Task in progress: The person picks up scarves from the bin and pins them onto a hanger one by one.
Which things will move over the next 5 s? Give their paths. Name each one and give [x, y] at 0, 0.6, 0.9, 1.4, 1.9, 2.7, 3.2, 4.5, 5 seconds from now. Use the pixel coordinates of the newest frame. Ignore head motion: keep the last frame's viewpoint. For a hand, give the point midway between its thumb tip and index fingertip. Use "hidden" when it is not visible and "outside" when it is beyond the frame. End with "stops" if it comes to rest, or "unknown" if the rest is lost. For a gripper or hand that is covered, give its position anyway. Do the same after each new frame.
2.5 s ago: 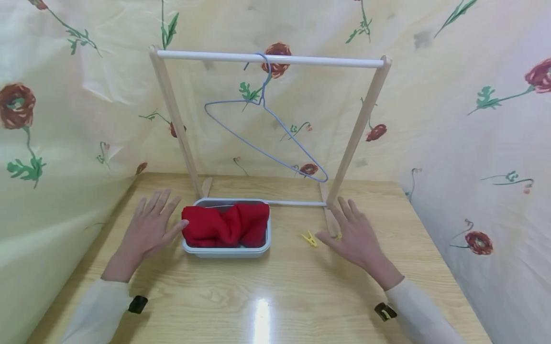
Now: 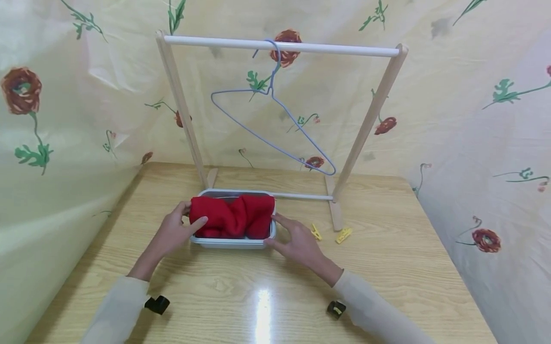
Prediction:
red scarf: [232, 217] [232, 217] [235, 216] [238, 216] [238, 216] [236, 215] [232, 212] [228, 199] [225, 192]
left hand: [210, 212] [220, 210] [229, 214] [234, 218] [229, 221] [231, 209] [226, 197] [220, 173] [220, 161]
right hand: [276, 228] [276, 228] [277, 228] [277, 228] [277, 228] [276, 228] [277, 229] [285, 217] [292, 204]

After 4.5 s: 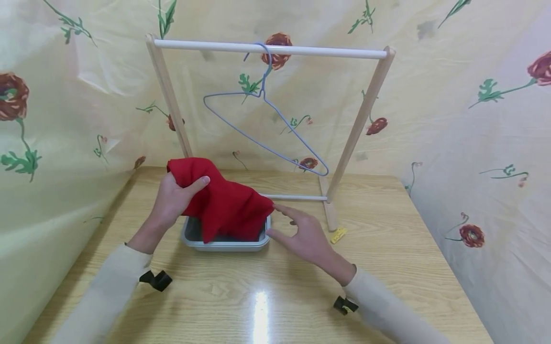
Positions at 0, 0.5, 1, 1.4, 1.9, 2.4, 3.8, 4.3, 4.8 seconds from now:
red scarf: [222, 202] [219, 195] [213, 184] [211, 176] [209, 173] [216, 173] [220, 171] [223, 163] [231, 154]
blue wire hanger: [264, 115] [264, 115] [264, 115] [264, 115] [264, 115] [265, 116] [270, 104] [275, 116] [275, 137]
left hand: [213, 175] [213, 164] [204, 145] [200, 135] [202, 131] [211, 131] [215, 131] [215, 108] [219, 97]
right hand: [279, 218] [285, 205] [293, 175] [304, 131] [301, 122] [295, 127] [313, 114] [317, 126] [315, 147]

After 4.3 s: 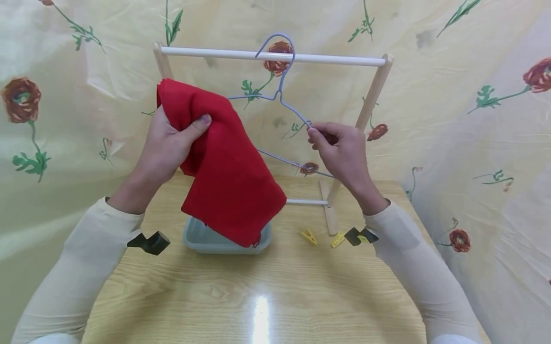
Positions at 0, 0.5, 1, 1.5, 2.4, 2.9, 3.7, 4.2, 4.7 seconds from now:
red scarf: [225, 165] [232, 157] [239, 148] [248, 147] [256, 172] [254, 175] [262, 188] [259, 192] [256, 195]
blue wire hanger: [276, 120] [277, 141] [283, 148] [276, 161] [273, 153] [271, 149] [265, 151] stops
left hand: [218, 112] [221, 101] [229, 89] [237, 86] [259, 136] [258, 162] [255, 164] [253, 166] [254, 161]
right hand: [317, 130] [315, 151] [313, 167] [310, 171] [307, 171] [307, 164] [305, 167] stops

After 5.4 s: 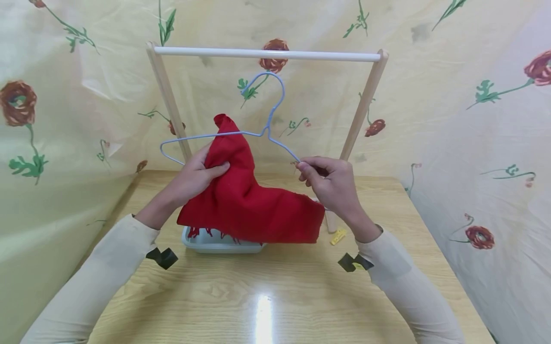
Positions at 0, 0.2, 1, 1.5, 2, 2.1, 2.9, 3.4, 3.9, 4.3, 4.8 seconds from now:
red scarf: [245, 197] [245, 196] [248, 200] [249, 194] [256, 199] [259, 199] [266, 199] [267, 200] [265, 200] stops
blue wire hanger: [264, 150] [264, 150] [263, 151] [261, 147] [264, 139] [264, 140] [267, 138] [264, 140] stops
left hand: [240, 158] [238, 158] [229, 171] [228, 158] [225, 155] [228, 160] [225, 167] [277, 189] [285, 190] [275, 176] [280, 177]
right hand: [306, 167] [305, 167] [305, 167] [307, 165] [310, 159] [311, 157] [312, 155] [309, 155] [311, 157] [311, 160] [309, 162]

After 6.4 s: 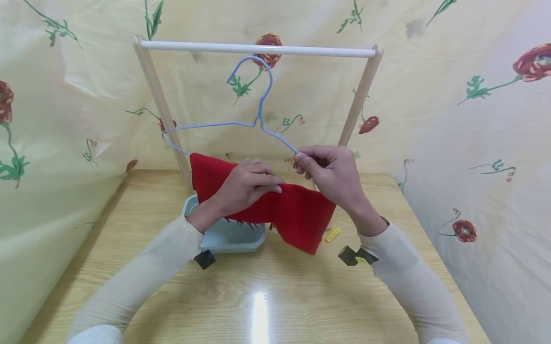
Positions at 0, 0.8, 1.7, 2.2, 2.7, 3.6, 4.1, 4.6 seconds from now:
blue wire hanger: [257, 140] [255, 144] [262, 149] [261, 148] [266, 146] [266, 148] [255, 155] [258, 153]
left hand: [291, 188] [287, 192] [238, 182] [236, 178] [245, 183] [263, 186] [257, 185] [261, 192]
right hand: [304, 159] [302, 161] [310, 162] [311, 162] [316, 159] [314, 162] [305, 169] [308, 164]

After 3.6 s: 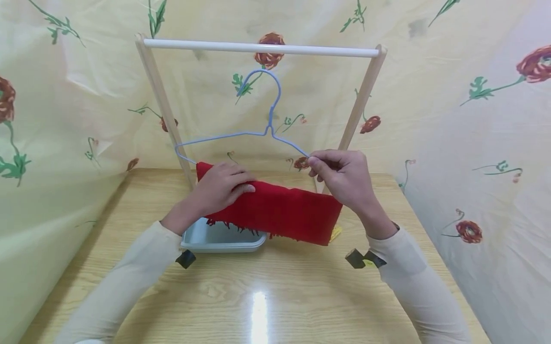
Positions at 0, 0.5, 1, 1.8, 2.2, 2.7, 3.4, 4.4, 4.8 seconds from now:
red scarf: [269, 206] [261, 207] [264, 208] [262, 215] [264, 214] [262, 216] [263, 219] [259, 220] [258, 221]
blue wire hanger: [268, 148] [257, 154] [260, 153] [258, 157] [262, 157] [260, 158] [261, 160] [254, 163] [254, 162]
left hand: [264, 186] [259, 185] [263, 192] [292, 201] [294, 204] [295, 204] [223, 175] [220, 164] [217, 168]
right hand: [316, 162] [307, 170] [310, 165] [308, 168] [311, 169] [310, 167] [311, 169] [305, 171] [306, 169]

